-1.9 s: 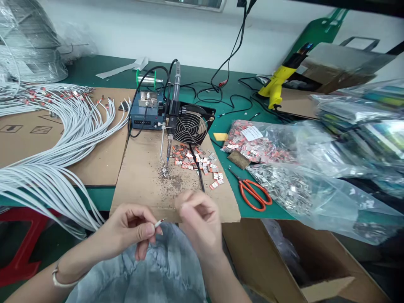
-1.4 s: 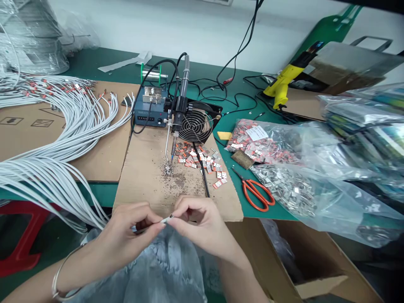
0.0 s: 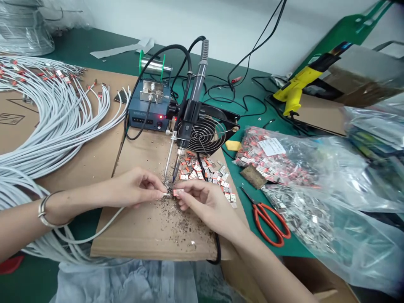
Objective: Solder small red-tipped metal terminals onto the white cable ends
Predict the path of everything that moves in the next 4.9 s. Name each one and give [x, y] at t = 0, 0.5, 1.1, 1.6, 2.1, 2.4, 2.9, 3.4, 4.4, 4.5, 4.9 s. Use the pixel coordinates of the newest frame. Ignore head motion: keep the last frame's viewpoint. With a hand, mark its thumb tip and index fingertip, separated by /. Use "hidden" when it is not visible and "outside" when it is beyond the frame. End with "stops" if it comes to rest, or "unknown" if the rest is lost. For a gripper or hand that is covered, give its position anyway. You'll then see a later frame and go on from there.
left hand: [166, 199]/[167, 202] [166, 192]/[172, 199] [166, 189]/[171, 197] [168, 189]/[171, 196] [168, 189]/[169, 196] [167, 190]/[169, 195] stops
right hand: [176, 194]/[173, 192] [172, 191]/[173, 188] [174, 188]/[174, 184] [176, 188]/[175, 183] [175, 188]/[174, 183] [176, 189]/[175, 182] [175, 188]/[175, 183] stops

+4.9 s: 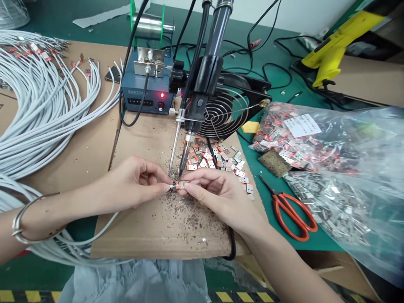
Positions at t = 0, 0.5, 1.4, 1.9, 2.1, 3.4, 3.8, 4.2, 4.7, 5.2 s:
white cable: hidden hidden hidden hidden hidden hidden [25, 113] hidden outside outside
left hand: [172, 188]/[173, 192] [171, 186]/[174, 192] [172, 187]/[173, 192] [174, 186]/[174, 192] [172, 188]/[172, 195] [68, 258]/[82, 270] [25, 110]/[36, 128] unknown

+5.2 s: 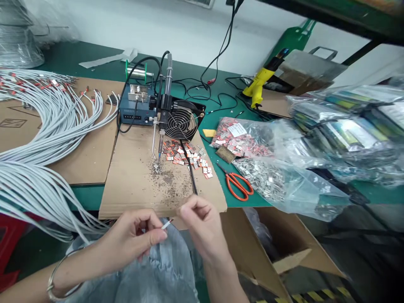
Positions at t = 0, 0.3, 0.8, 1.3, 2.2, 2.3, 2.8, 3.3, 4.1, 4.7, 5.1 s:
white cable: [165, 226] [164, 221] [166, 216] [167, 224] [167, 221] [168, 222] [159, 215] [161, 218] [159, 212] [162, 212] [155, 200]
orange-handled scissors: [235, 183] [235, 183] [235, 183] [235, 183] [235, 183] [235, 183] [235, 183] [244, 183] [191, 240] [196, 233] [241, 185]
left hand: [169, 231]/[158, 242] [163, 222]/[168, 228] [162, 216]/[166, 225] [161, 223]/[170, 227] [162, 221]/[166, 227] [162, 224]/[165, 231] [161, 215]/[158, 221] [166, 219]/[164, 228] [162, 216]/[168, 210] [164, 214]/[171, 212] unknown
right hand: [180, 206]/[183, 218] [167, 220]/[168, 223] [171, 214]/[171, 223] [172, 221]/[173, 228] [172, 218]/[174, 224] [172, 219]/[175, 226] [225, 188]/[225, 189] [243, 190]/[241, 185] [192, 246]/[182, 231] [197, 237]/[185, 225] [238, 190]/[234, 182]

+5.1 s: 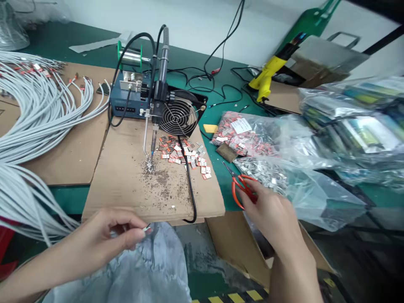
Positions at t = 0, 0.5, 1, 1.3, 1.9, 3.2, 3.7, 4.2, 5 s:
white cable: [144, 204] [135, 186] [144, 165] [148, 164] stops
red-tipped metal terminal: hidden [204, 175] [173, 167] [155, 161] stops
right hand: [238, 192]/[234, 183] [206, 175]/[206, 175] [174, 167]/[170, 167] [151, 160]/[155, 162] stops

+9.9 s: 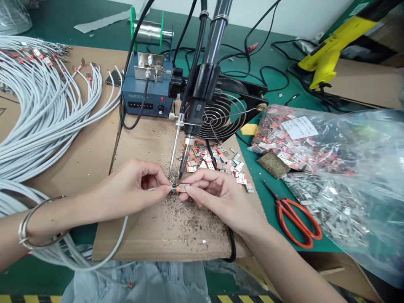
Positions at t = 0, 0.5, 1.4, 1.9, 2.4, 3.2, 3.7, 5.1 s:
white cable: [171, 189] [170, 191] outside outside hidden hidden hidden hidden
red-tipped metal terminal: [182, 188] [181, 189] outside hidden hidden hidden hidden hidden
orange-handled scissors: [292, 216] [292, 216] [292, 216] [292, 216] [292, 216] [292, 216] [292, 216] outside
left hand: [170, 188]/[167, 197] [170, 192]/[166, 200] [91, 243]/[106, 225] [9, 120]/[16, 125] unknown

